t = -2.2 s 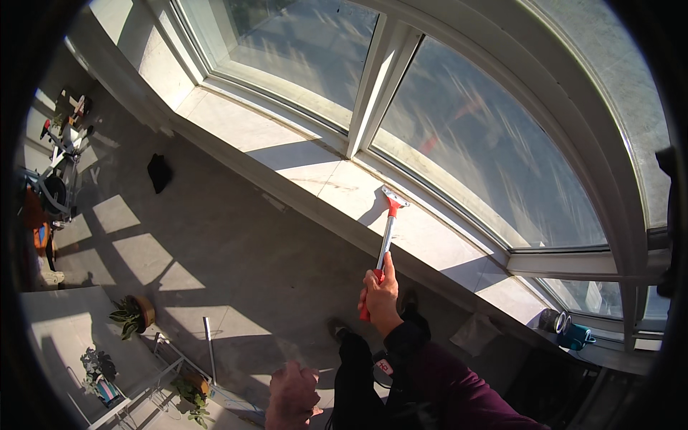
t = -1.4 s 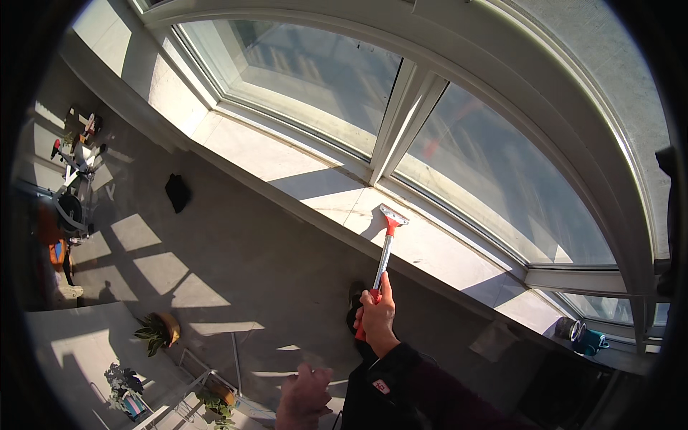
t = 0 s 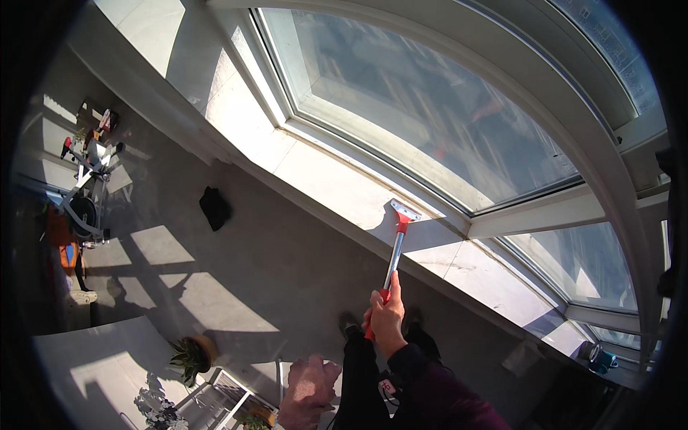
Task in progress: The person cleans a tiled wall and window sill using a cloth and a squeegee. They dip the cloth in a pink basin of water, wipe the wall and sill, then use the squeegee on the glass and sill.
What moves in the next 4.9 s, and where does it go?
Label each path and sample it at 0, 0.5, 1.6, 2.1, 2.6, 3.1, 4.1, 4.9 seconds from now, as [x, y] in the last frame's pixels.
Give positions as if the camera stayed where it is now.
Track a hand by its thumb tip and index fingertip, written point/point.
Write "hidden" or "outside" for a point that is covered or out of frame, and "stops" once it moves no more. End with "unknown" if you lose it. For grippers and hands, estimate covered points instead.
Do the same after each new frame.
red-handled metal squeegee scraper: [392, 266] [355, 250] [338, 196] [430, 273] [452, 301] [438, 330] [435, 327] [440, 332]
pink and grey cleaning cloth: [308, 389] [290, 380] [266, 312] [286, 163] [342, 188] [364, 173] [407, 200] [369, 177]
left hand: [332, 395]/[331, 380] [311, 385]/[311, 370] [284, 298]/[274, 291] [293, 169]/[284, 160] [347, 197]/[340, 177] [382, 192]/[372, 172] [412, 218]/[414, 199] [387, 196]/[383, 181]
right hand: [375, 299]/[396, 275] [351, 285]/[363, 259] [371, 214]/[355, 195] [452, 321]/[446, 300] [462, 336]/[459, 316] [459, 366]/[457, 347] [454, 360]/[456, 340] [455, 360]/[457, 342]

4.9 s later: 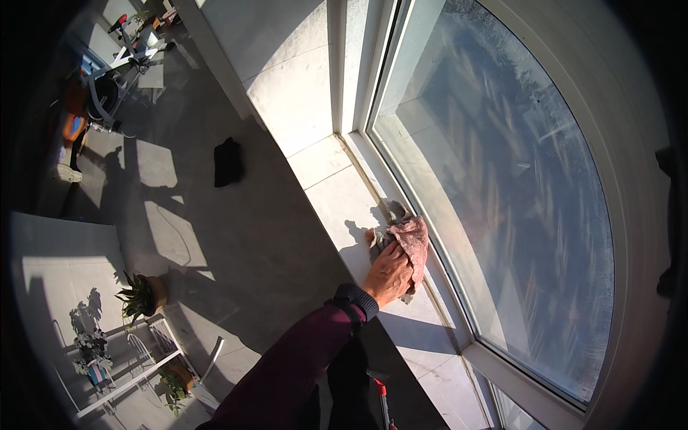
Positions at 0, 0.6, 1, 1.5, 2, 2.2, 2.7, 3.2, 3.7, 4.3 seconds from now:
red-handled metal squeegee scraper: [385, 408] [377, 421] outside outside outside outside outside outside [443, 414] [446, 411]
pink and grey cleaning cloth: [406, 245] [378, 215] [414, 257] [441, 329] [455, 404] [444, 363] [464, 408] [419, 340] [420, 342] [421, 345]
left hand: [413, 276]/[419, 259] [387, 240]/[386, 217] [420, 286]/[422, 265] [436, 353]/[436, 339] [437, 416]/[449, 409] [439, 376]/[453, 360] [453, 421]/[466, 408] [410, 351]/[418, 334] unknown
right hand: outside/[395, 424] outside outside outside outside outside outside outside outside/[432, 427] outside/[435, 427]

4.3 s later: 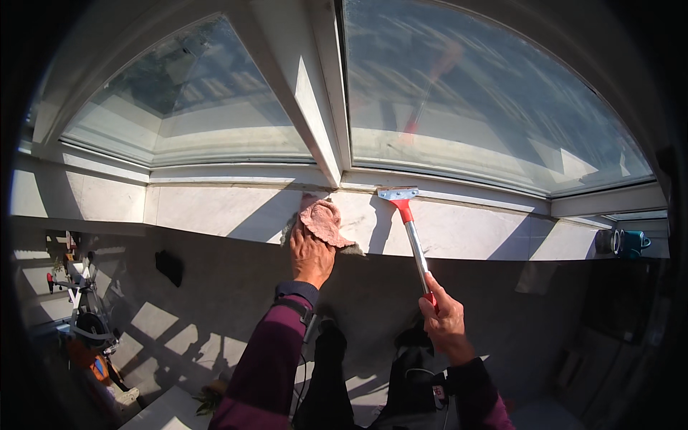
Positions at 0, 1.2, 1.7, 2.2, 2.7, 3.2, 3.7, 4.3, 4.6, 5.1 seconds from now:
red-handled metal squeegee scraper: [417, 249] [406, 254] [398, 253] [387, 248] [368, 243] [364, 245] [383, 260] [455, 374] [469, 378] [456, 383]
pink and grey cleaning cloth: [323, 223] [320, 220] [321, 221] [322, 220] [321, 220] [322, 219] [322, 219] [362, 187] [478, 255] [331, 208]
left hand: [331, 240]/[316, 215] [330, 238]/[315, 215] [332, 239]/[315, 214] [333, 238]/[318, 214] [333, 238]/[318, 214] [336, 237]/[320, 213] [331, 239]/[320, 220] [386, 187]/[373, 182] [501, 270]/[504, 267] [336, 210]/[339, 194]
right hand: [423, 304]/[428, 275] [405, 304]/[412, 277] [397, 304]/[405, 275] [392, 299]/[396, 270] [361, 297]/[371, 268] [354, 297]/[367, 268] [389, 313]/[394, 282] [449, 406]/[451, 407] [460, 407]/[464, 410] [445, 408]/[447, 409]

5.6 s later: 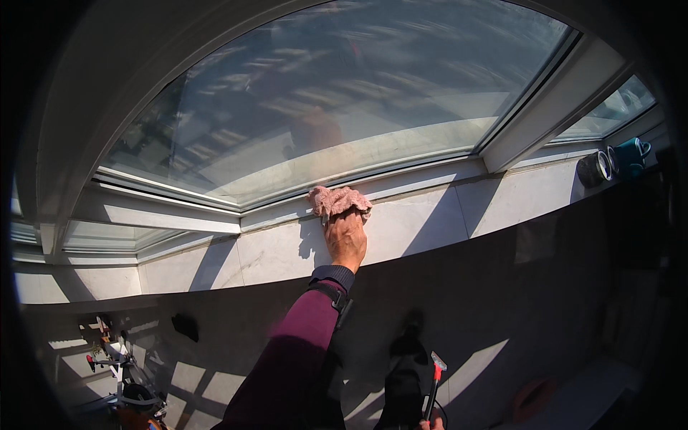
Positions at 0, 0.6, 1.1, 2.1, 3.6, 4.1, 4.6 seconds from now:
red-handled metal squeegee scraper: [432, 397] [442, 398] [454, 397] [451, 397] [443, 393] [439, 391] [402, 385]
pink and grey cleaning cloth: [341, 203] [316, 217] [457, 171] [483, 195] [479, 189] [449, 197] [452, 192]
left hand: [359, 220]/[356, 220] [326, 242]/[313, 226] [456, 196]/[458, 173] [483, 221]/[482, 192] [471, 194]/[476, 171] [436, 195]/[446, 176] [434, 203]/[444, 178]
right hand: [422, 420]/[425, 420] [430, 419]/[433, 416] [445, 417]/[449, 409] [434, 416]/[433, 411] [438, 408]/[443, 399] [431, 409]/[437, 400] [387, 398]/[398, 393]

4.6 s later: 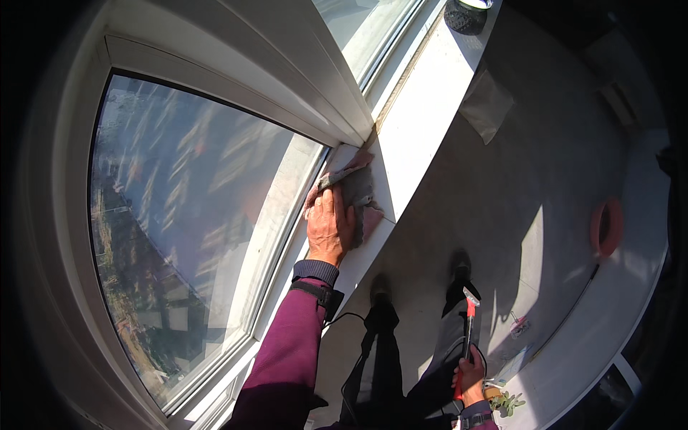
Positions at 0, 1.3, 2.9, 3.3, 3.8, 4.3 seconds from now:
red-handled metal squeegee scraper: [468, 340] [459, 364] [266, 327] [264, 314] [269, 313] [405, 361]
pink and grey cleaning cloth: [350, 191] [303, 278] [278, 318] [279, 318] [278, 310] [312, 208]
left hand: [350, 209]/[336, 184] [274, 296]/[262, 277] [261, 344]/[275, 322] [267, 339]/[277, 322] [281, 341]/[279, 330] [297, 231]/[309, 213]
right hand: [461, 361]/[470, 346] [455, 380]/[463, 368] [273, 373]/[277, 343] [268, 367]/[273, 339] [271, 359]/[276, 330] [387, 392]/[403, 374]

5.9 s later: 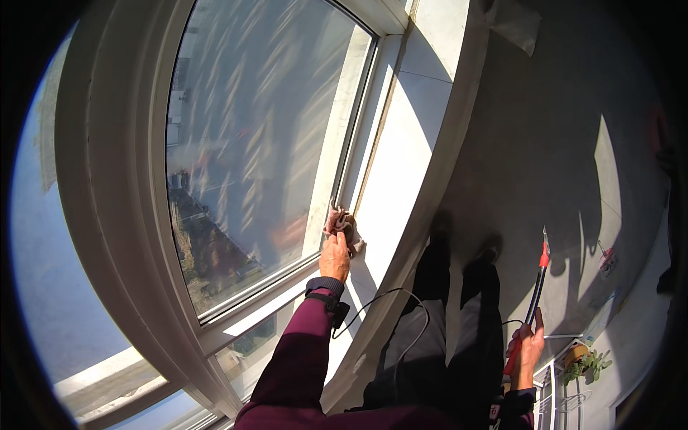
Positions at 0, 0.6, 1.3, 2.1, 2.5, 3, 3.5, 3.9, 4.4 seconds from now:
red-handled metal squeegee scraper: [535, 296] [525, 286] [517, 284] [523, 286] [516, 284] [456, 292] [415, 300] [426, 284] [489, 259]
pink and grey cleaning cloth: [343, 228] [344, 156] [319, 190] [307, 263] [307, 245] [324, 319] [314, 274] [327, 245] [299, 50]
left hand: [348, 241]/[344, 227] [337, 186]/[334, 183] [307, 221]/[306, 218] [307, 258]/[300, 257] [298, 257]/[289, 259] [301, 334]/[302, 331] [302, 292]/[299, 283] [294, 249]/[296, 245] [268, 81]/[260, 74]
right hand: [526, 323]/[537, 309] [513, 315]/[525, 301] [507, 319]/[516, 302] [513, 319]/[524, 303] [506, 320]/[517, 301] [458, 339]/[466, 310] [425, 348]/[431, 315] [428, 336]/[438, 304] [486, 316]/[498, 283]

